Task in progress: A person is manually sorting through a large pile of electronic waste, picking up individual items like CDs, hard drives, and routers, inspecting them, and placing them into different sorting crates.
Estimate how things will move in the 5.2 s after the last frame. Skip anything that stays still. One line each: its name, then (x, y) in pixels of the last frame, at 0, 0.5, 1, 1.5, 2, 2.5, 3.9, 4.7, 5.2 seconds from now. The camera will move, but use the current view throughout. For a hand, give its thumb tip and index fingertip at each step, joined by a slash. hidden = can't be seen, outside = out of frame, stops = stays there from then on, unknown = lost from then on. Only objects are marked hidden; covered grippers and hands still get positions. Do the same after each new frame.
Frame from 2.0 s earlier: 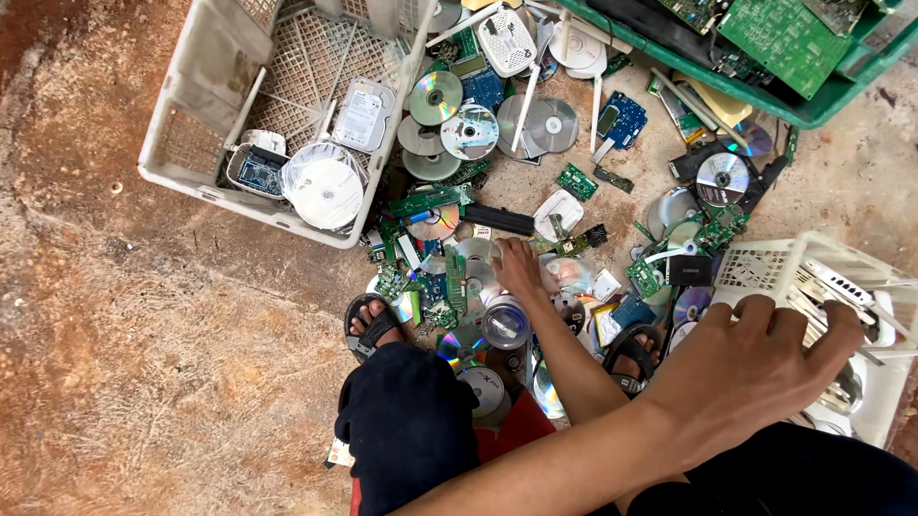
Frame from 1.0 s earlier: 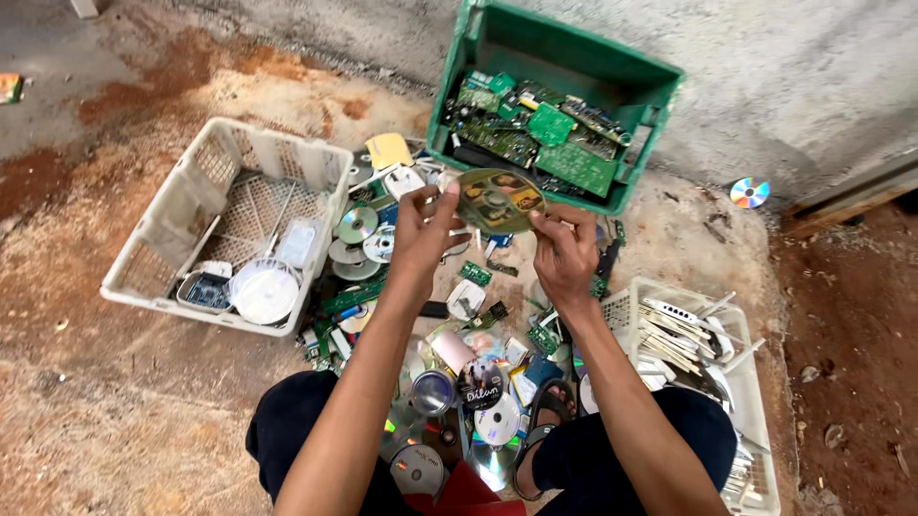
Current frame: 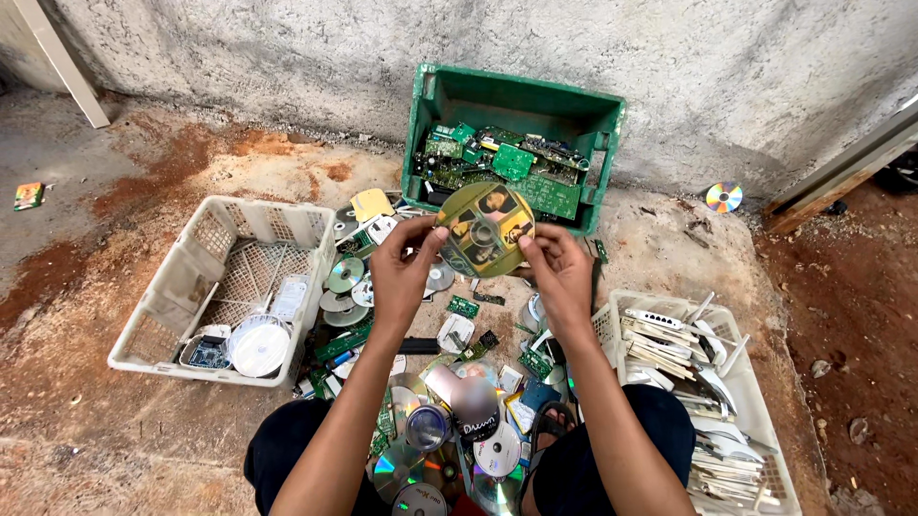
yellow disc with printed faces: (485, 229) (428, 245) (282, 342) (263, 352) (265, 349) (258, 352) stops
blue disc with printed portrait: hidden hidden hidden hidden hidden hidden (449, 251) (476, 236) (491, 232)
left hand: (443, 230)/(438, 218) (430, 251)/(415, 227) (418, 262)/(421, 236) (447, 273)/(445, 257) (418, 255)/(426, 236) (416, 242)/(421, 226) (417, 238)/(402, 245) (437, 245)/(432, 232) (442, 241)/(437, 226)
right hand: (526, 241)/(529, 228) (465, 264)/(469, 258) (299, 321)/(296, 316) (268, 352)/(248, 317) (265, 347)/(257, 317) (416, 331)/(409, 320) (474, 265)/(468, 263) (512, 251)/(518, 240) (531, 252)/(537, 242)

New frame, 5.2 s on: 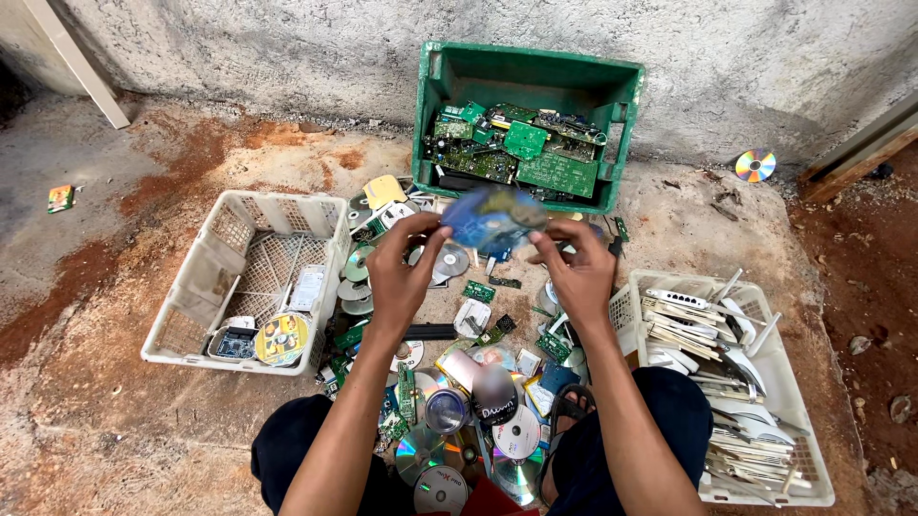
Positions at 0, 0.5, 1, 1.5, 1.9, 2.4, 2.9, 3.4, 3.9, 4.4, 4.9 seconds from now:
blue disc with printed portrait: (492, 219) (449, 256) (287, 331) (286, 349) stops
white CD-R disc: (406, 351) (406, 351) (406, 351) (406, 351) (406, 351) (406, 351) (406, 351) (401, 364) (403, 365) (400, 365) (479, 243)
left hand: (444, 229)/(438, 215) (439, 246)/(418, 218) (425, 245)/(412, 214) (501, 320)/(500, 305) (495, 288)/(500, 290) (492, 283)/(496, 293) (508, 291)/(512, 297) (513, 299)/(514, 300) (521, 296)/(520, 278) (474, 272)/(467, 247) (424, 236)/(402, 204)
right hand: (536, 237)/(542, 227) (481, 269)/(480, 257) (312, 317)/(305, 306) (298, 353)/(293, 321) (349, 322)/(345, 317) (435, 360)/(432, 354) (411, 366)/(429, 354) (411, 359)/(434, 355) (405, 361)/(438, 347) (418, 357)/(425, 367) (474, 271)/(473, 276)

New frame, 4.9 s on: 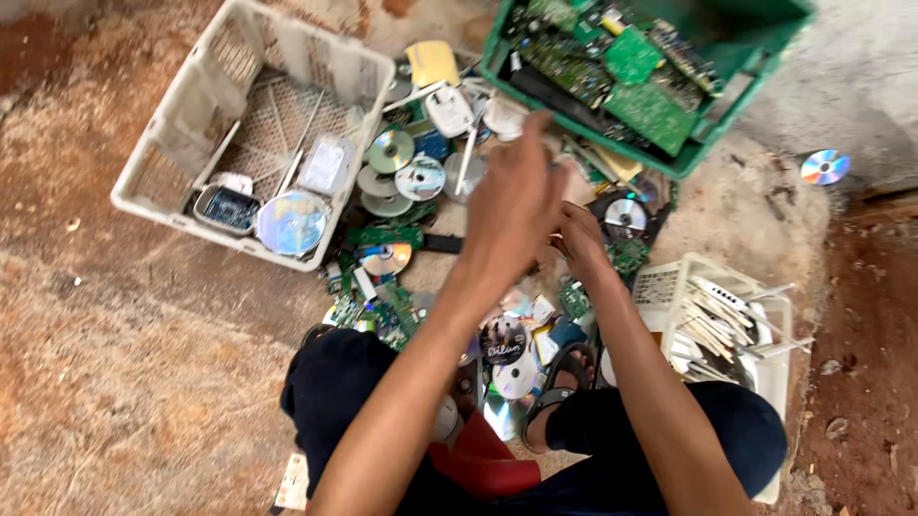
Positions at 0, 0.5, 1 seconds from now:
white CD-R disc: (571, 181) (630, 195) (654, 196)
left hand: (565, 173)/(550, 118) (585, 181)/(582, 165) (592, 194)/(588, 171)
right hand: (548, 209)/(542, 213) (666, 200)/(655, 207) (677, 224)/(672, 206)

